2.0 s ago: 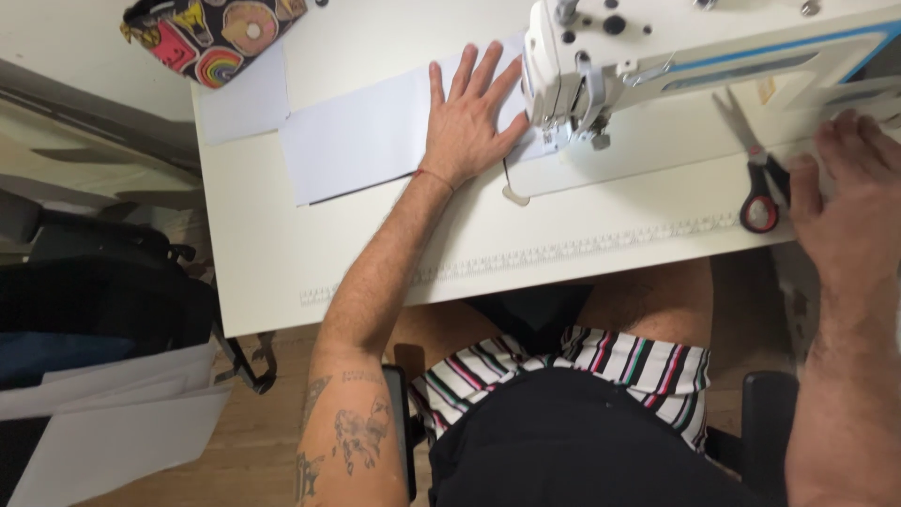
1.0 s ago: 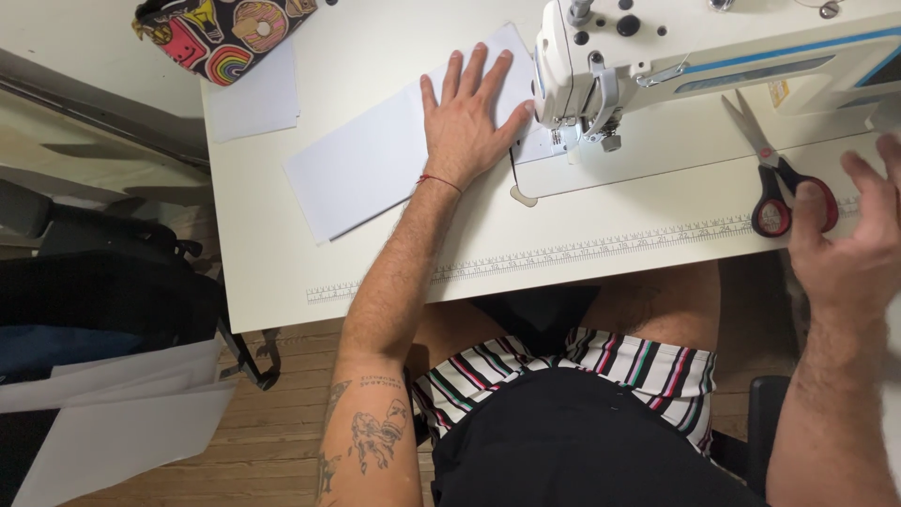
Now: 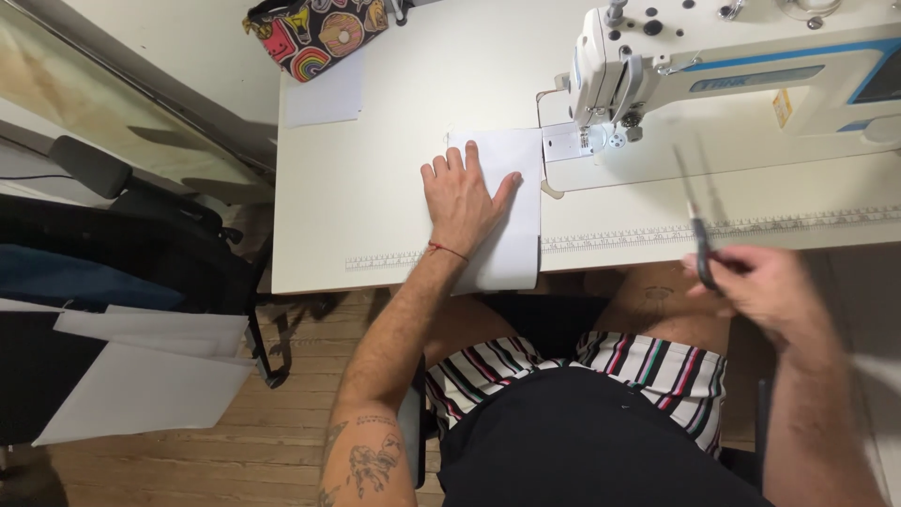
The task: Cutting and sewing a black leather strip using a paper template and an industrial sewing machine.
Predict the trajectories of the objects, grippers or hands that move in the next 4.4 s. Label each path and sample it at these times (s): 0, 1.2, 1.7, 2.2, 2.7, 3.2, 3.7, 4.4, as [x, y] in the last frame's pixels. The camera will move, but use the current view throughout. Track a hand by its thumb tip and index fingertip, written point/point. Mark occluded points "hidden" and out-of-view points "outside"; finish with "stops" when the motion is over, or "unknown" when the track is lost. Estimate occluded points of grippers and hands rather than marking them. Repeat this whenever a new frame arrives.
black and white sewn strip with eyelets: [496, 211] [498, 223] [475, 209] [469, 209] [476, 216] [485, 237] [484, 260] [445, 277]
scissors with red and black handles: [694, 214] [554, 195] [633, 211] [753, 179] stops
left hand: [518, 174]/[466, 145] [500, 179]/[458, 168] [469, 155]/[429, 145] [426, 295]/[422, 319] [471, 298]/[464, 295] [462, 312]/[455, 296] [431, 308]/[421, 314] [377, 290]/[343, 311]
right hand: [693, 271]/[692, 262] [545, 201]/[559, 239] [658, 265]/[652, 248] [779, 223]/[799, 189] [528, 297]/[504, 270] [537, 287]/[510, 286] [542, 312]/[544, 309] [512, 266]/[505, 260]

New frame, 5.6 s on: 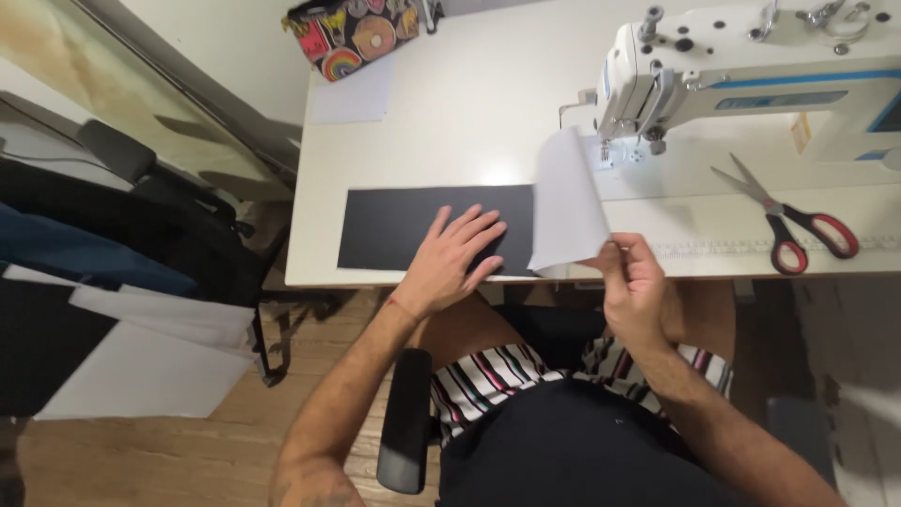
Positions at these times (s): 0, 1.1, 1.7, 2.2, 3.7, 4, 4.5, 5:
black and white sewn strip with eyelets: [535, 228] [514, 227] [509, 226] [519, 226] [542, 223] [574, 220] [613, 203] [614, 197]
left hand: [498, 259]/[504, 227] [514, 247]/[512, 207] [520, 254]/[518, 211] [527, 266]/[516, 197] [530, 251]/[532, 206] [569, 249]/[570, 202] [607, 227]/[609, 179] [609, 223]/[607, 179]

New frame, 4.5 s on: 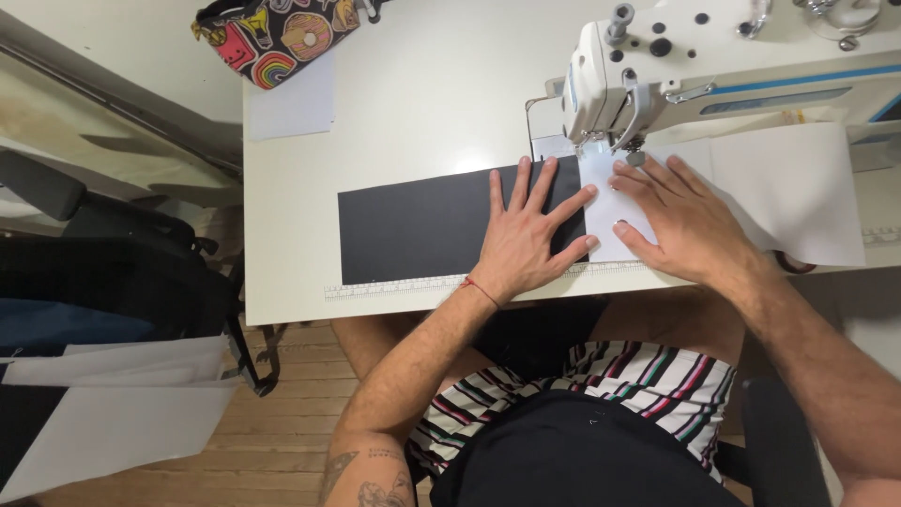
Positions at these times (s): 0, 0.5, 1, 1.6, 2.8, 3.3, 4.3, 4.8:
black and white sewn strip with eyelets: [598, 208] [600, 201] [599, 203] [597, 207] [597, 209] [600, 211] [597, 199] [592, 185]
left hand: [593, 242]/[592, 187] [595, 239]/[590, 186] [595, 240]/[590, 185] [595, 241]/[589, 185] [595, 248]/[590, 188] [597, 244]/[592, 187] [594, 235]/[589, 177] [591, 223]/[564, 147]
right hand: [618, 229]/[613, 181] [615, 224]/[608, 173] [611, 223]/[608, 172] [612, 223]/[608, 176] [858, 218]/[896, 170] [873, 199]/[884, 174] [606, 219]/[625, 166] [605, 208]/[633, 155]

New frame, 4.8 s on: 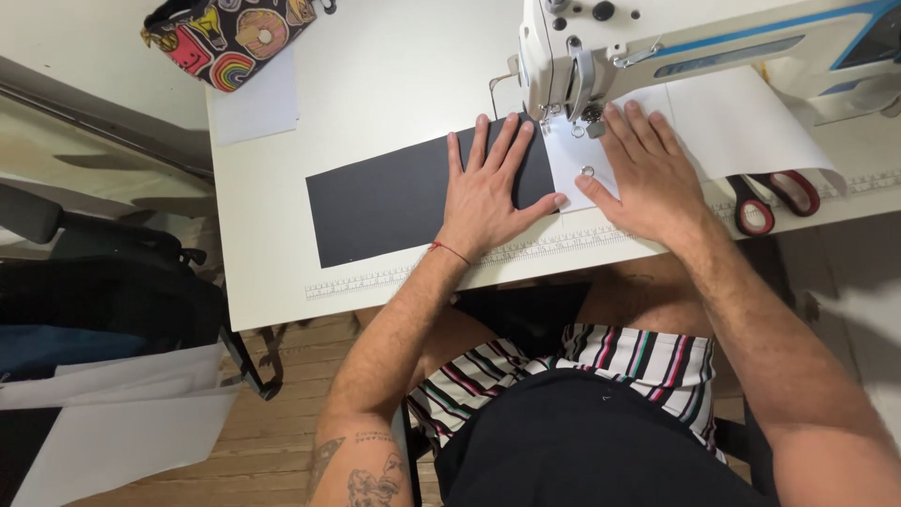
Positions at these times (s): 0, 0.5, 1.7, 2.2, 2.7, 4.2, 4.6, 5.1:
black and white sewn strip with eyelets: [563, 161] [563, 147] [553, 119] [542, 98] [526, 105] [516, 84] [483, 81] [443, 120]
left hand: [564, 199]/[531, 124] [561, 187]/[528, 110] [551, 151]/[532, 86] [543, 136]/[531, 102] [543, 138]/[529, 76] [540, 151]/[509, 64] [509, 140]/[468, 76] [491, 182]/[425, 125]
right hand: [578, 182]/[603, 126] [579, 163]/[608, 114] [573, 130]/[623, 148] [710, 141]/[699, 121] [811, 158]/[830, 113] [778, 198]/[793, 178] [758, 213]/[782, 197] [750, 229]/[782, 209]

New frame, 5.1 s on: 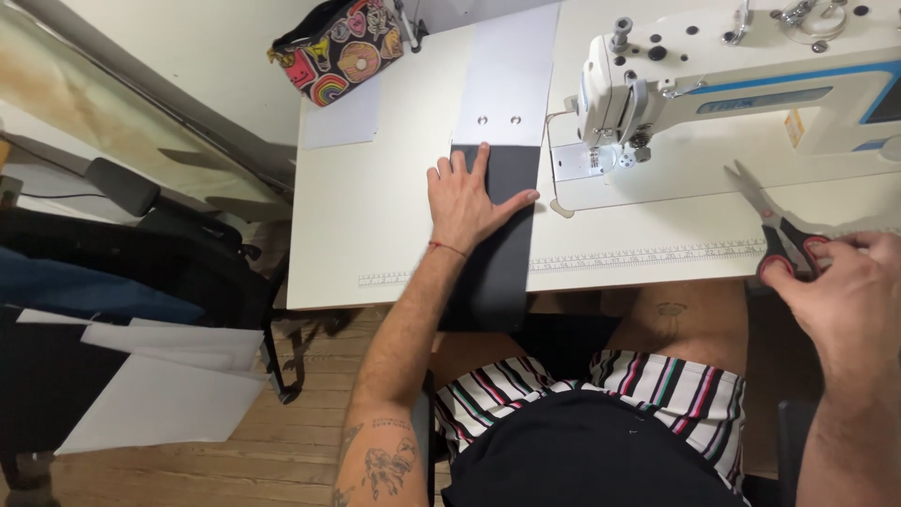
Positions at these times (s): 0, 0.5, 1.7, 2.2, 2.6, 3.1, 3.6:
black and white sewn strip with eyelets: [500, 138] [486, 177] [480, 171] [486, 172] [490, 170] [480, 171] [410, 169]
scissors with red and black handles: [770, 217] [631, 262] [702, 219] [595, 184] [544, 161] [538, 180] [788, 211]
left hand: [536, 195]/[482, 142] [501, 208]/[471, 193] [487, 191]/[482, 184] [476, 175]/[476, 186] [489, 179]/[481, 186] [486, 188]/[473, 189] [405, 179]/[408, 169]
right hand: [777, 263]/[808, 247] [643, 307]/[646, 313] [754, 307]/[785, 289] [645, 271]/[642, 302] [579, 215]/[577, 264] [571, 252]/[588, 295] [821, 271]/[842, 260]

